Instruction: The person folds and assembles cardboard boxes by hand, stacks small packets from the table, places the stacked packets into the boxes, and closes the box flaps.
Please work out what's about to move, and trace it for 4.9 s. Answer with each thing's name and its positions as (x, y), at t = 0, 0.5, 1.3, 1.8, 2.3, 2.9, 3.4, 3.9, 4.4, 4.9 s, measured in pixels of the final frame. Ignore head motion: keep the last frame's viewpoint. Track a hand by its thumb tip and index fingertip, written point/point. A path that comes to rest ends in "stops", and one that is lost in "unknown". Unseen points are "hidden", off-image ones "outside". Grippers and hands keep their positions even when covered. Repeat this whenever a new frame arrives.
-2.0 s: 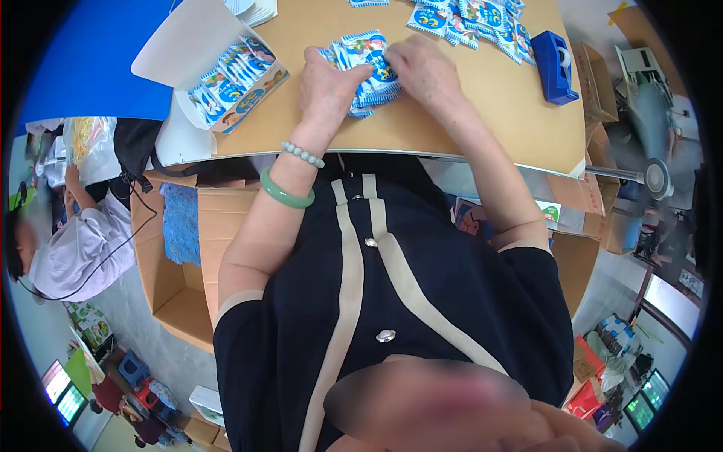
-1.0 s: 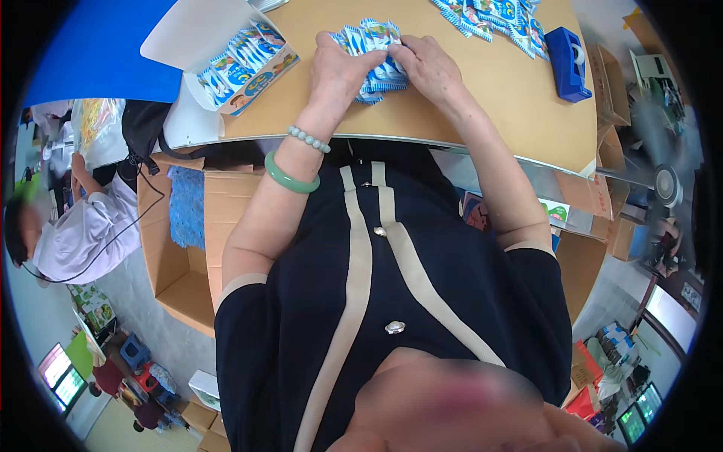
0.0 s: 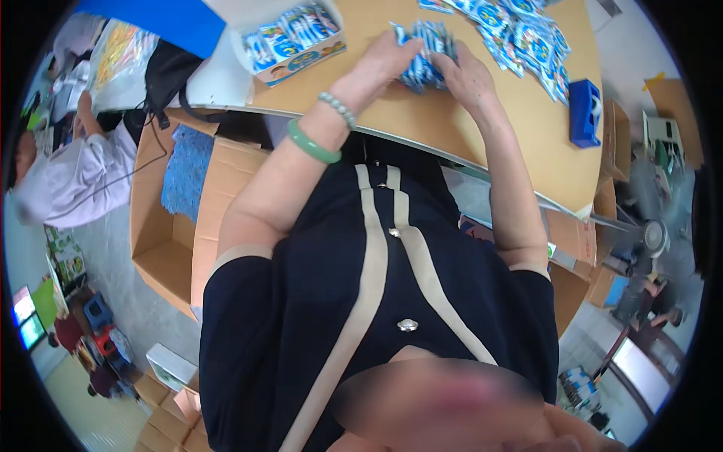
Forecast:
stack of blue and white packets: (426, 54) (403, 28) (279, 24) (270, 34) (274, 34) (283, 27) (283, 25) (279, 27) hidden hidden
left hand: (423, 45)/(415, 52) (393, 32)/(373, 31) (270, 43)/(261, 35) (251, 48)/(254, 38) (248, 51)/(255, 49) (264, 27)/(264, 33) (272, 32)/(265, 37) (261, 20)/(260, 13) (289, 14)/(286, 11) (289, 16)/(292, 5)
right hand: (431, 56)/(448, 55) (403, 40)/(409, 24) (292, 33)/(304, 17) (285, 40)/(298, 20) (298, 47)/(300, 21) (296, 40)/(311, 21) (297, 38)/(308, 24) (298, 40)/(300, 19) (322, 23)/(331, 19) (327, 24)/(326, 18)

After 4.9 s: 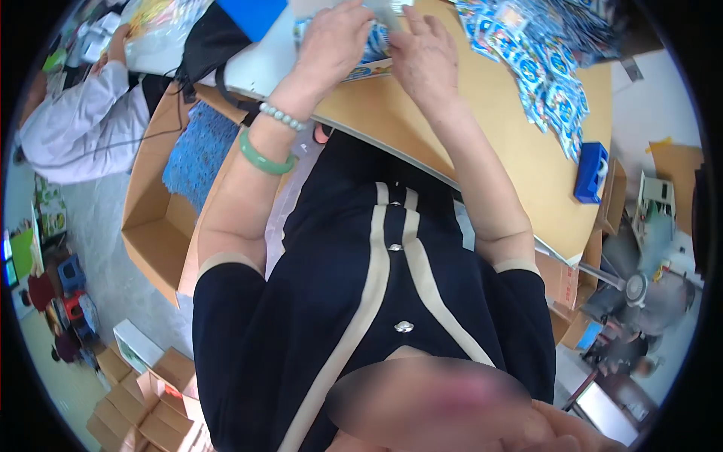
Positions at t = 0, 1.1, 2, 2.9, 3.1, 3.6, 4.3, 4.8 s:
white and blue printed cardboard box: (357, 50) (349, 40) (342, 42) (345, 44) (353, 45) (406, 79) (417, 91) (416, 95)
left hand: (368, 27)/(371, 17) (386, 56)/(388, 49) (360, 60)/(360, 53) (369, 49)/(371, 33) (319, 27)/(310, 3) (379, 58)/(371, 42) (414, 71)/(388, 43) (399, 60)/(385, 37)
right hand: (399, 47)/(399, 40) (508, 47)/(511, 45) (381, 46)/(389, 34) (375, 17)/(374, 13) (371, 21)/(373, 12) (430, 69)/(432, 51) (440, 82)/(443, 58) (443, 81)/(443, 62)

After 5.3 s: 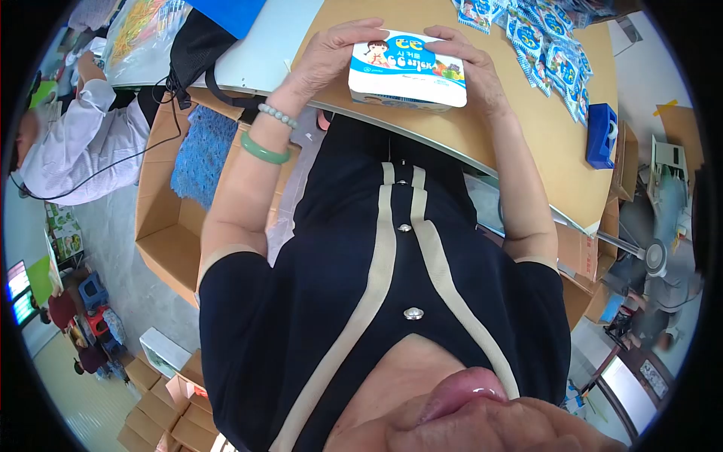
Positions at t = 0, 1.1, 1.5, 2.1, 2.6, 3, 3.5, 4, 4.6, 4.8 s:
white and blue printed cardboard box: (407, 70) (411, 72) (413, 53) (407, 52) (408, 55) (416, 66) (413, 64) (417, 68) (422, 72) (421, 73)
left hand: (367, 43)/(382, 29) (390, 90)/(406, 65) (396, 79)/(413, 45) (403, 86)/(413, 48) (405, 87)/(415, 59) (388, 81)/(409, 55) (402, 94)/(406, 47) (401, 84)/(414, 48) (405, 81)/(417, 53) (399, 81)/(413, 53)
right hand: (442, 57)/(430, 40) (445, 108)/(436, 71) (447, 85)/(426, 54) (450, 83)/(427, 60) (448, 93)/(432, 62) (442, 95)/(435, 64) (430, 91)/(425, 56) (442, 90)/(431, 57) (441, 90)/(432, 59) (442, 96)/(433, 64)

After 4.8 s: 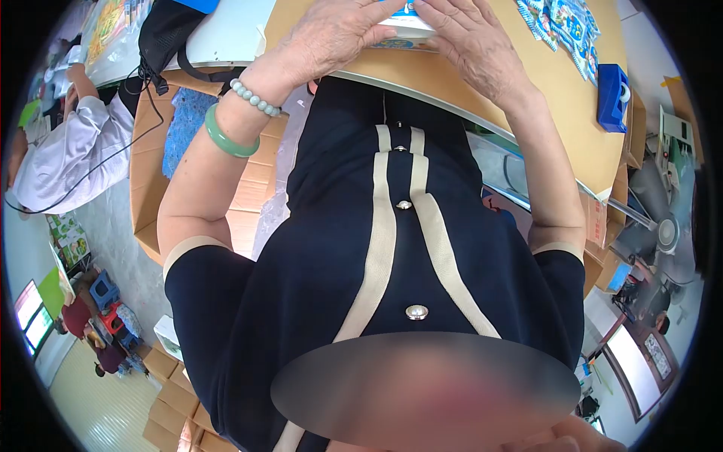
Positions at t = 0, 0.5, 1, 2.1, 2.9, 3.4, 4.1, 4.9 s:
white and blue printed cardboard box: (407, 20) (396, 15) (390, 1) hidden hidden outside outside outside
left hand: (381, 32)/outside (367, 36)/(378, 5) (379, 52)/(384, 12) unknown
right hand: (434, 45)/(420, 10) (437, 38)/(422, 11) (429, 43)/(415, 14) (626, 117)/(621, 122) (623, 122)/(622, 122) (619, 129)/(616, 128) (616, 132)/(614, 130) (608, 141)/(601, 143)

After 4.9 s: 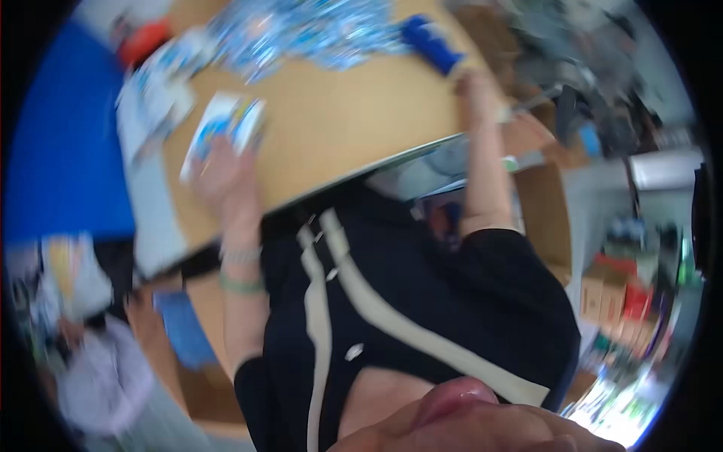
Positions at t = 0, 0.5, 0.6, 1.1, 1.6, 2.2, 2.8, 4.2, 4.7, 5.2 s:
white and blue printed cardboard box: (224, 138) (215, 142) (215, 140) (215, 139) (235, 134) (224, 158) (258, 160) (512, 244) (508, 242) hidden
left hand: (244, 147)/(221, 140) (242, 153)/(222, 144) (240, 155)/(224, 148) (233, 162)/(230, 156) (239, 144)/(232, 142) (216, 180)/(187, 171) (256, 186)/(230, 161) (325, 200)/(325, 182) (334, 195)/(336, 176) (274, 192)/(270, 179)
right hand: (461, 76)/(458, 84) (237, 149)/(236, 148) (234, 145)/(233, 144) (230, 147)/(233, 146) (255, 132)/(260, 128) (220, 182)/(222, 146) (281, 191)/(257, 145) (517, 206)/(509, 213) (509, 202)/(503, 205) (512, 192)/(513, 202)

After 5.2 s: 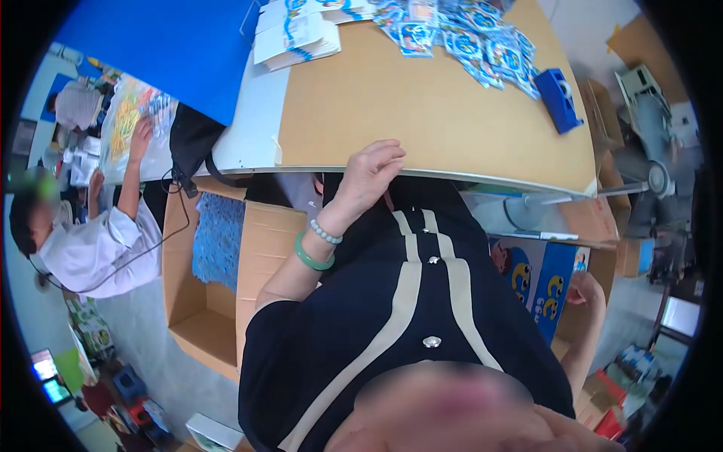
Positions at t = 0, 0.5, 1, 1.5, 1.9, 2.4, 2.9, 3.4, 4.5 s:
flat white and blue box blank: hidden (169, 74) (279, 12) (279, 22) (272, 9) (245, 45) (289, 98) (206, 222) (101, 353)
left hand: (399, 167)/(400, 154) (161, 258)/(142, 128) (148, 129)/(140, 87) (286, 99)/(279, 83) (287, 94)/(290, 91) (284, 77)/(278, 67) (256, 110)/(227, 107) (320, 102)/(301, 114) (363, 158)/(360, 152)
right hand: (574, 275)/(570, 284) (470, 146)/(468, 133) (309, 54)/(291, 31) (315, 49)/(304, 37) (309, 34)/(309, 31) (333, 111)/(312, 90) (372, 61)/(361, 50) (393, 112)/(380, 101) (402, 149)/(379, 134)

